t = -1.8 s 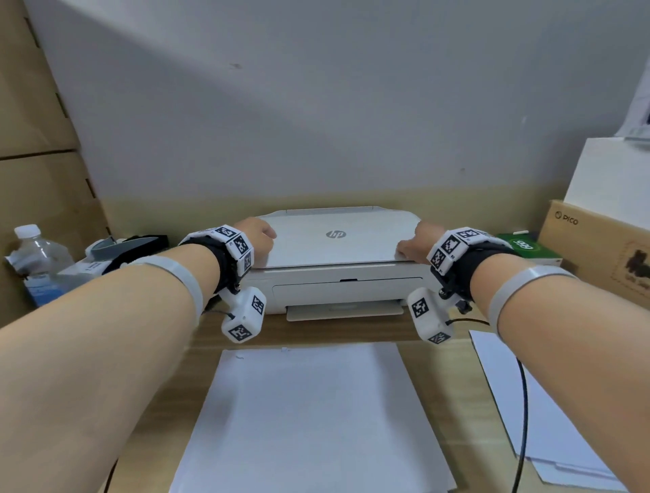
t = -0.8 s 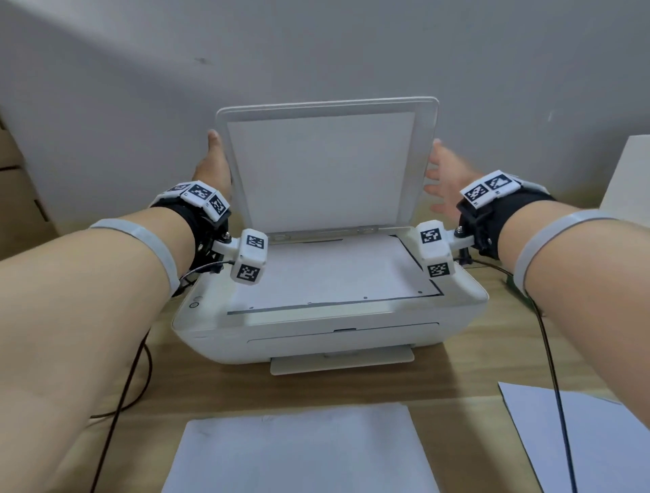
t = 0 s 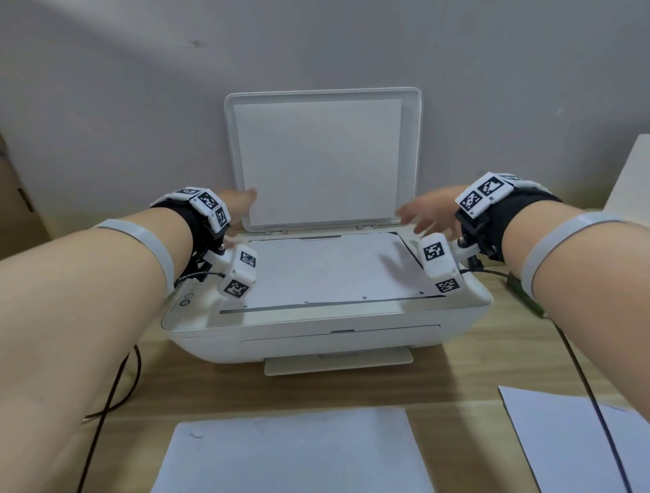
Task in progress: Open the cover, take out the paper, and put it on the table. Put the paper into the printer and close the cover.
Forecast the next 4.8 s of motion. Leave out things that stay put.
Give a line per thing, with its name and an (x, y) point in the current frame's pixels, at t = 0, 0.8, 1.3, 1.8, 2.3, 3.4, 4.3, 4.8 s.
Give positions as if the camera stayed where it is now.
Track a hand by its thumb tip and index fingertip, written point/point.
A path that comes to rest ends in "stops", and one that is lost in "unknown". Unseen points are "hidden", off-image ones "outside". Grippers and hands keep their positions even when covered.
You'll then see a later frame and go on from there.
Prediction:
blank white paper sheet: (327, 269) (327, 269) (336, 259) (379, 255) (473, 261) outside (601, 474) (601, 474)
left hand: (254, 190)/(248, 218) (307, 257)/(276, 256) (321, 313)/(308, 260) (326, 270)/(323, 270) (390, 282)/(406, 275) outside/(621, 476) (224, 467)/(219, 431) (189, 465)/(184, 437)
right hand: (396, 211)/(401, 226) (388, 258)/(404, 261) (372, 277)/(385, 266) (418, 217)/(435, 231) (583, 280)/(596, 290) outside unknown

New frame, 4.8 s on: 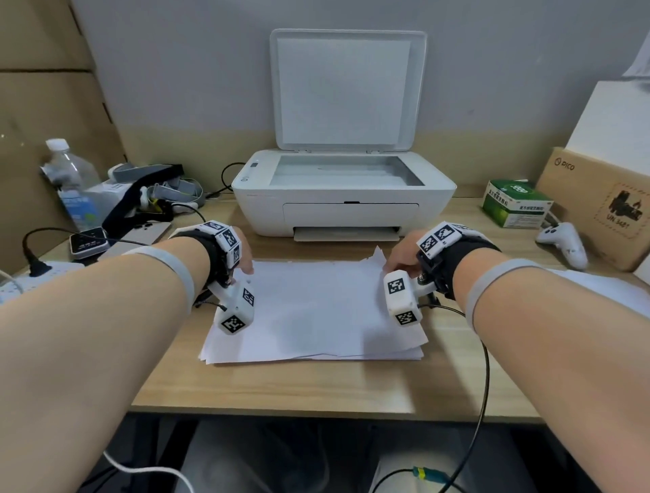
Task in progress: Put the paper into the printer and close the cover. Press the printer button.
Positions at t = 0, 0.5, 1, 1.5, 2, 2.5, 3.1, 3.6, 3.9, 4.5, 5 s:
white printer scanner cover: (346, 92) (346, 92) (346, 92) (346, 92) (346, 92) (346, 92) (346, 92) (348, 87) (350, 105) (340, 160) (348, 161)
blank white paper sheet: (315, 305) (320, 300) (329, 225) (335, 147) (349, 168) (342, 171) (346, 171) (346, 171) (346, 171) hidden hidden
left hand: (249, 274)/(243, 265) (231, 266)/(237, 265) (260, 229)/(226, 256) (267, 151)/(266, 155) (290, 164)/(289, 156) (286, 175)/(280, 171) (288, 101)/(281, 107) (297, 57)/(270, 90) (302, 75)/(277, 119) (270, 169)/(263, 165) (237, 170)/(249, 159)
right hand: (387, 274)/(404, 271) (399, 250)/(394, 249) (412, 177)/(409, 175) (417, 166)/(422, 141) (412, 166)/(410, 165) (402, 177)/(406, 169) (409, 112)/(416, 116) (427, 48)/(443, 65) (436, 54)/(434, 85) (390, 178)/(401, 185) (325, 172)/(339, 173)

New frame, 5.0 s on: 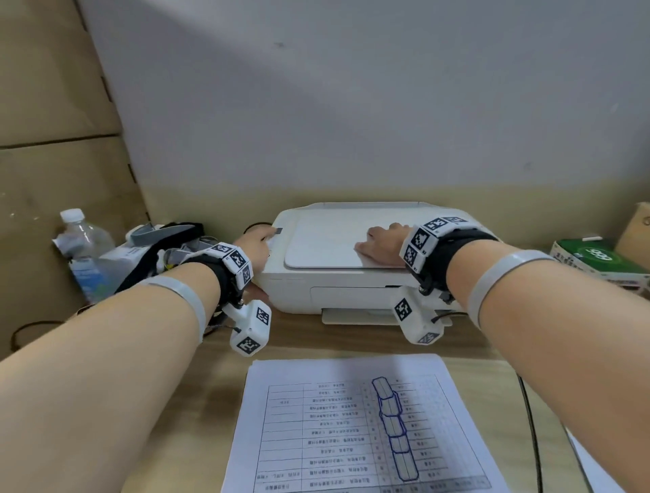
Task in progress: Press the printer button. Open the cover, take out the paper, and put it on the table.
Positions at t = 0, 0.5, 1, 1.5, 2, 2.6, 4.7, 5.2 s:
white printer scanner cover: (381, 236) (381, 236) (381, 236) (381, 236) (381, 236) (381, 236) (385, 231) (400, 168)
left hand: (259, 242)/(273, 226) (257, 244)/(275, 234) (254, 246)/(274, 241) (255, 249)/(276, 242) (254, 249)/(278, 244) (261, 247)/(271, 233) (297, 221)/(292, 224) (281, 114)/(290, 148)
right hand: (360, 244)/(375, 241) (358, 244)/(374, 240) (358, 245)/(374, 245) (358, 245)/(375, 242) (358, 245)/(375, 243) (359, 244)/(375, 240) (486, 221)/(493, 228) (530, 111)/(512, 137)

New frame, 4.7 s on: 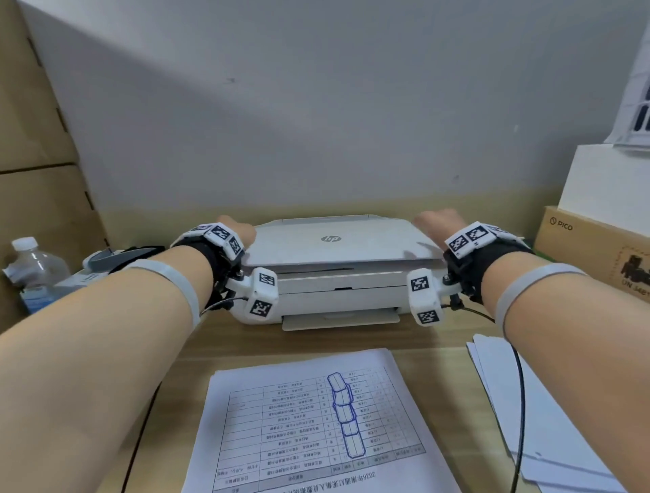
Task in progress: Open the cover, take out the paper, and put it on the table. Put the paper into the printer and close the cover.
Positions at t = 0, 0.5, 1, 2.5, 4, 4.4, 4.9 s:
white printer scanner cover: (332, 240) (340, 186) (331, 166) stops
blank white paper sheet: hidden (340, 245) (340, 245) (340, 245) (624, 323) outside outside
left hand: (254, 236)/(250, 239) (232, 141)/(243, 170) (265, 139)/(258, 154) (314, 244)/(287, 240) (492, 283)/(494, 279) (556, 405)/(551, 385) (446, 353)/(430, 351)
right hand: (418, 226)/(426, 232) (441, 134)/(434, 155) (409, 149)/(410, 160) (392, 234)/(403, 233) outside outside (494, 357)/(497, 360)

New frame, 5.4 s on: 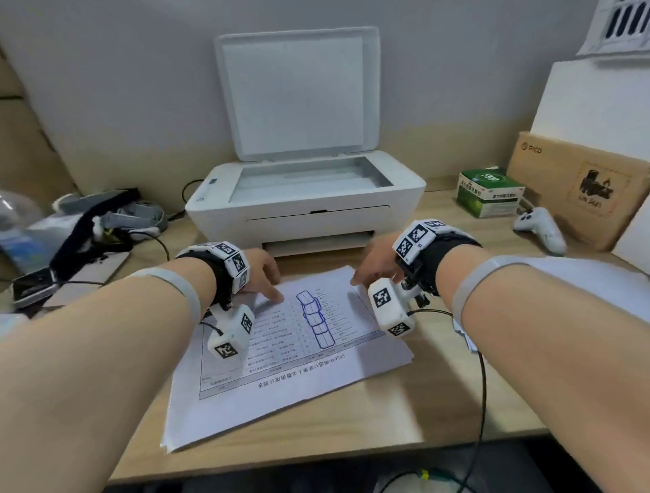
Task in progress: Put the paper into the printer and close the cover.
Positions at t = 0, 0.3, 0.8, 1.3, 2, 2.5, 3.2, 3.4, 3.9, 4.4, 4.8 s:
printed sheet with table and blue drawing: (284, 346) (288, 347) (287, 336) (292, 321) (311, 165) (307, 137) (304, 177) (303, 177) (307, 181) stops
left hand: (285, 300)/(276, 285) (284, 296)/(272, 285) (283, 279)/(274, 277) (282, 277)/(278, 273) (242, 187)/(235, 190) (227, 149)/(248, 131) (232, 181)/(258, 185) (226, 176)/(249, 188) (237, 134)/(236, 122) (240, 94)/(215, 85) (232, 89)/(222, 90)
right hand: (347, 284)/(368, 283) (346, 281)/(359, 277) (344, 272)/(357, 266) (350, 245)/(363, 261) (380, 68)/(374, 86) (386, 134)/(374, 133) (363, 178)/(357, 174) (357, 178)/(353, 175) (359, 120)/(360, 129) (363, 84)/(379, 84) (343, 86)/(370, 36)

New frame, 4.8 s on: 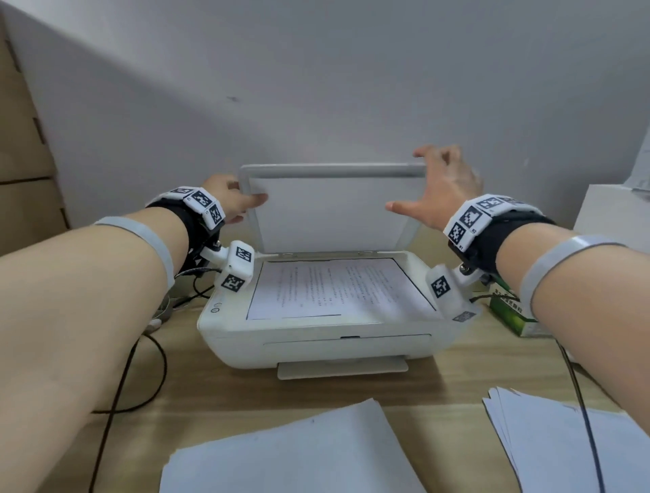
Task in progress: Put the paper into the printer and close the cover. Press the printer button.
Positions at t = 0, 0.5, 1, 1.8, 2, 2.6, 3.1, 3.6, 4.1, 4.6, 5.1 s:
white printer scanner cover: (335, 203) (331, 284) (347, 287) stops
left hand: (268, 196)/(256, 193) (268, 322)/(265, 292) (218, 294)/(233, 279) (209, 301)/(229, 287) (207, 304)/(228, 287) (205, 308)/(226, 294) (209, 307)/(229, 295) (206, 310)/(226, 294) (209, 307)/(222, 286) (210, 309)/(221, 306) (208, 307)/(219, 314)
right hand: (387, 204)/(416, 159) (371, 304)/(371, 284) (309, 297)/(318, 290) (303, 303)/(311, 288) stops

